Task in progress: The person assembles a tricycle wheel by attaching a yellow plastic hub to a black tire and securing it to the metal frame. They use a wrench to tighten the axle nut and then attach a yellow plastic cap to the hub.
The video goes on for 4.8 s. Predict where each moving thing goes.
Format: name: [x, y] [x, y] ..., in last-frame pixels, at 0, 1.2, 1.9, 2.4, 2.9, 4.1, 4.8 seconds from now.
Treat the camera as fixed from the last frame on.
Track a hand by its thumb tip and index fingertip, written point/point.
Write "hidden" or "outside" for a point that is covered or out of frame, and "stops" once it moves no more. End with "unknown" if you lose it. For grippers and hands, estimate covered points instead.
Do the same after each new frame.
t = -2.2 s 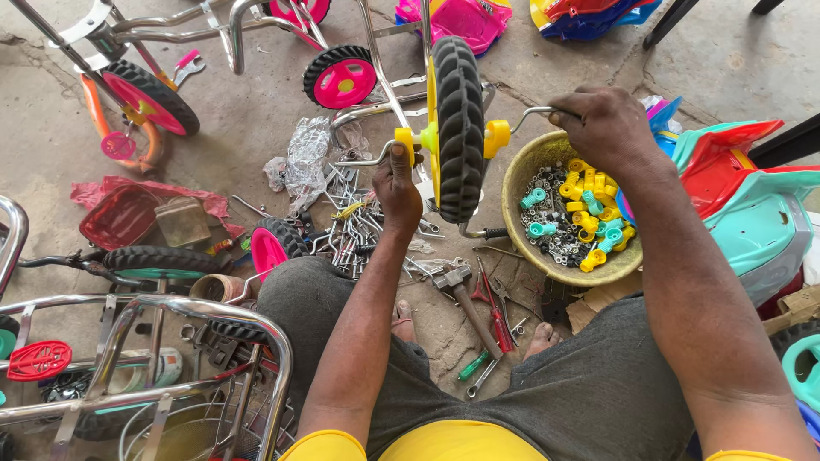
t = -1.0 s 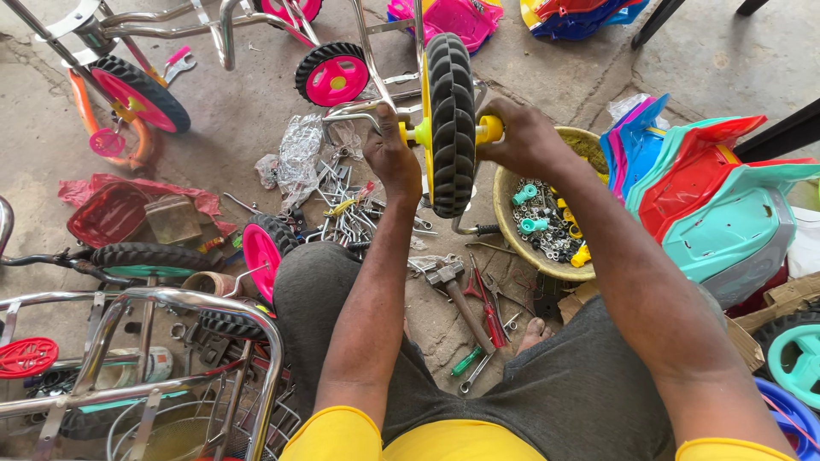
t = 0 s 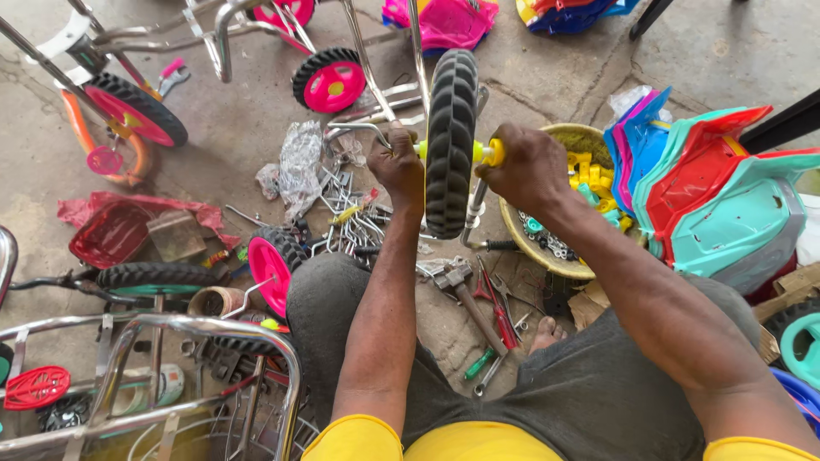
black tire wheel with yellow hub and crank axle: [450, 143] hidden [458, 174] [468, 175] [471, 193] [459, 188] [460, 182]
yellow plastic axle bracket: [493, 152] hidden hidden hidden [521, 208] [560, 272] [541, 248]
left hand: [395, 126]/[411, 141] [556, 162]/[556, 172] [427, 146]/[427, 155] [436, 151]/[424, 166] [446, 155]/[432, 164] [433, 148]/[427, 151] [432, 147]/[423, 145]
right hand: [478, 165]/[502, 142] [457, 174]/[452, 167] [489, 188]/[500, 169] [518, 193]/[517, 171] [498, 227]/[515, 202] [554, 292]/[556, 273] [503, 232]/[512, 223]

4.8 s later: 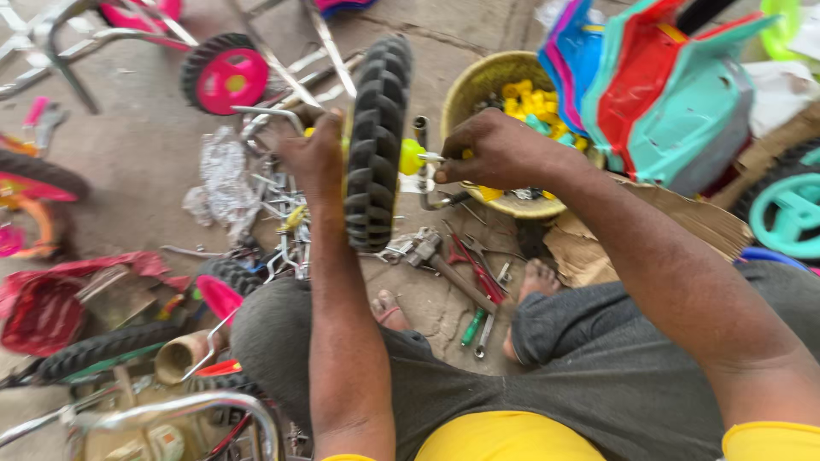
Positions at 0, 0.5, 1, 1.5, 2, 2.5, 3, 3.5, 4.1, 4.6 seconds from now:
black tire wheel with yellow hub and crank axle: [377, 143] [383, 144] [379, 151] [373, 169] [386, 163] [386, 149] stops
yellow plastic axle bracket: [487, 187] [547, 210] [542, 176] [524, 173] [506, 170] [534, 210] [528, 220] [514, 227] [515, 228] [505, 228]
small metal washer: hidden hidden hidden hidden [493, 149] [519, 184] [518, 193] [515, 195] [505, 196] [482, 191]
left hand: [332, 113]/[321, 115] [332, 112]/[325, 114] [332, 115]/[325, 120] [333, 126]/[325, 133] [340, 122]/[330, 124] [338, 114]/[332, 117] [336, 115]/[332, 122] [336, 116]/[333, 119] stops
right hand: [440, 184]/[449, 170] [505, 210]/[505, 194] [530, 152]/[534, 150] [493, 173]/[487, 170] [492, 152]/[494, 151] [524, 182]/[529, 177] [524, 192]/[529, 189] [516, 199]/[520, 194] [509, 200]/[512, 203] [495, 208]/[501, 180]

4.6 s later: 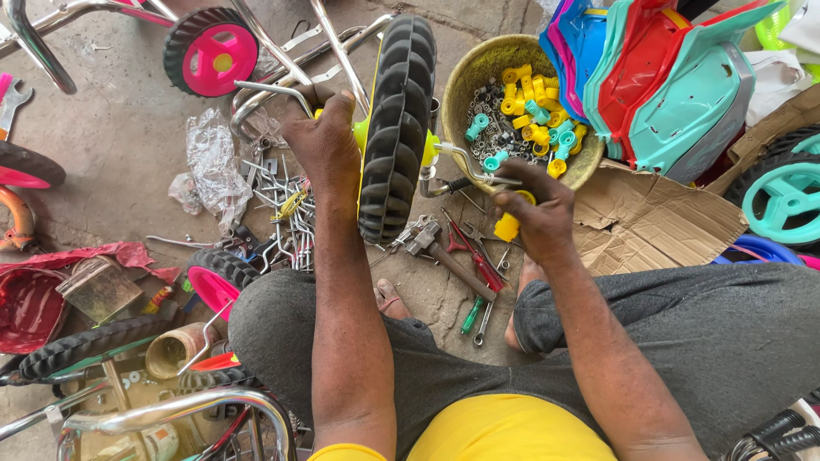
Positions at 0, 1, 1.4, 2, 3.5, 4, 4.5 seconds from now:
yellow plastic axle bracket: [514, 216] [511, 192] [508, 192] [458, 177] [425, 156] [433, 154] [440, 152]
right hand: [504, 196]/[510, 168] [504, 210]/[512, 156] [492, 209]/[497, 150] [456, 197]/[469, 153] [408, 173]/[413, 130] [414, 186]/[414, 108] [450, 187]/[462, 150]

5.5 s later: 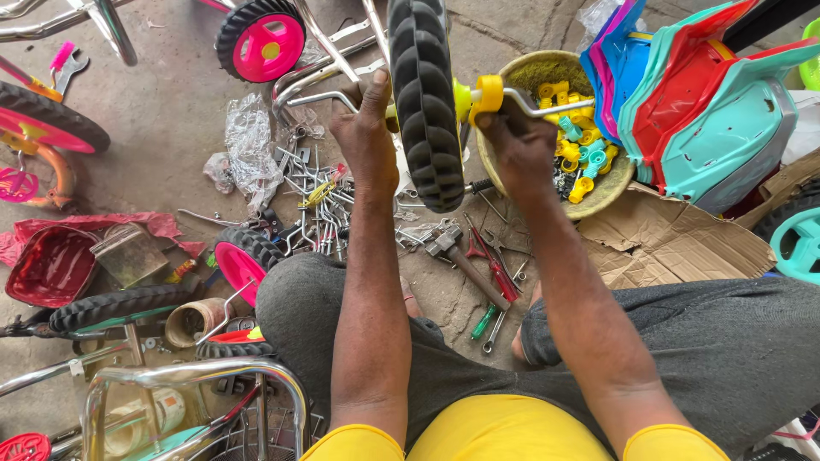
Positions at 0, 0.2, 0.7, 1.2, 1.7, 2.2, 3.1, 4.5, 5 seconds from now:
black tire wheel with yellow hub and crank axle: [427, 97] [425, 91] [430, 80] [426, 84] [428, 75] [430, 76] [443, 103] [444, 83] [437, 80]
yellow plastic axle bracket: [487, 97] [485, 88] [480, 77] [482, 86] [474, 75] [471, 76] [488, 94] [492, 74] [484, 83]
yellow plastic axle bracket: hidden hidden hidden [369, 114] [378, 109] [374, 105] [393, 128] [385, 111] [382, 111]
chrome tricycle frame with fork: [359, 64] [359, 64] [359, 64] [359, 64] [378, 44] [377, 59] [397, 92] [360, 68] [373, 68]
dark metal pliers: [497, 250] [497, 250] [497, 250] [497, 250] [497, 250] [497, 250] [497, 250] [554, 207] [520, 87]
left hand: [381, 74]/[380, 92] [376, 73]/[378, 89] [371, 81]/[374, 96] [327, 110]/[362, 89] [362, 96]/[377, 82] [374, 97]/[374, 86] [389, 97]/[403, 117] [362, 105]/[394, 127] [357, 95]/[394, 118]
right hand: [480, 117]/[477, 105] [477, 107]/[476, 88] [475, 98]/[473, 87] [509, 103]/[519, 84] [471, 71]/[471, 57] [470, 80]/[468, 64] [504, 105]/[510, 95] [545, 219]/[512, 199] [536, 123]/[518, 56]

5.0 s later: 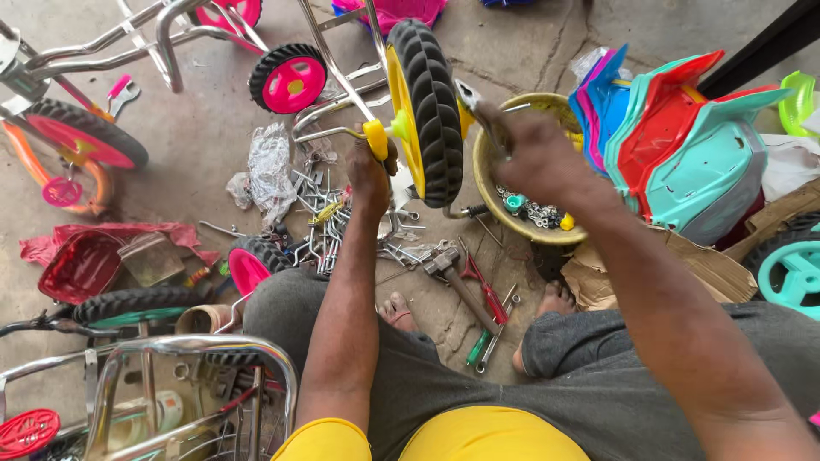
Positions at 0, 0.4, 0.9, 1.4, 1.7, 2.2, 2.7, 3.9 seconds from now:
black tire wheel with yellow hub and crank axle: [424, 114] [420, 96] [432, 104] [444, 97] [442, 83] [437, 107] [431, 99] [449, 72]
yellow plastic axle bracket: [465, 118] [463, 94] [474, 102] hidden hidden hidden [475, 95] hidden
yellow plastic axle bracket: [375, 138] [372, 125] [383, 131] [395, 132] [390, 122] [386, 147] [381, 128] [391, 102]
dark metal pliers: [487, 118] [535, 47] [432, 215] [389, 129] [375, 111] [379, 164] [452, 223] [455, 195]
left hand: [354, 124]/[386, 145] [354, 140]/[388, 149] [364, 144]/[390, 140] [374, 137]/[396, 138] [374, 131]/[398, 136] [377, 138]/[399, 137] [372, 149]/[395, 159] [375, 117]/[397, 139]
right hand: [504, 150]/[485, 93] [514, 103]/[528, 29] [432, 259]/[441, 178] [378, 180]/[393, 111] [362, 174]/[388, 107] [374, 198]/[401, 133] [441, 276]/[465, 222] [443, 253]/[469, 179]

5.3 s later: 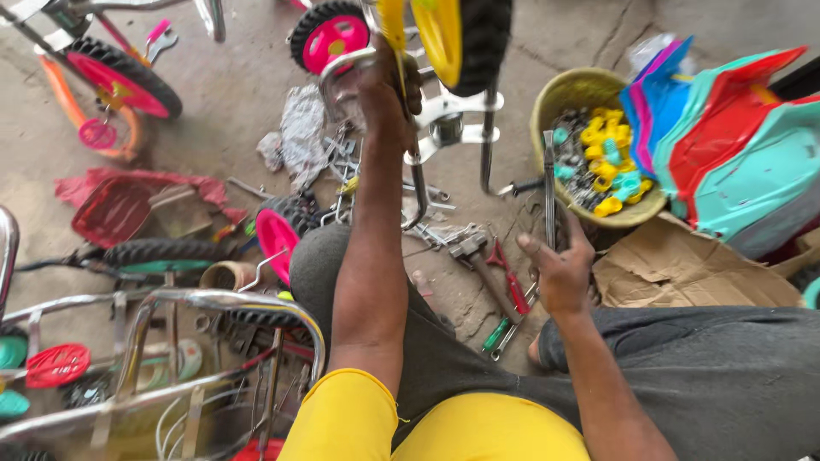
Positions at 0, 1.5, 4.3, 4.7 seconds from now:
black tire wheel with yellow hub and crank axle: [459, 19] [525, 64] [444, 34] [441, 37]
yellow plastic axle bracket: [392, 23] [462, 89] [388, 22] [389, 28]
chrome tricycle frame with fork: [429, 96] [426, 72] [448, 102] [449, 108]
dark metal pliers: [551, 190] [513, 70] hidden hidden
left hand: [374, 38]/[410, 69] [441, 108]/[460, 128] [364, 38]/[403, 80] [367, 39]/[407, 82]
right hand: [521, 239]/[547, 203] [475, 135]/[510, 66] [560, 49]/[574, 19] [598, 49]/outside

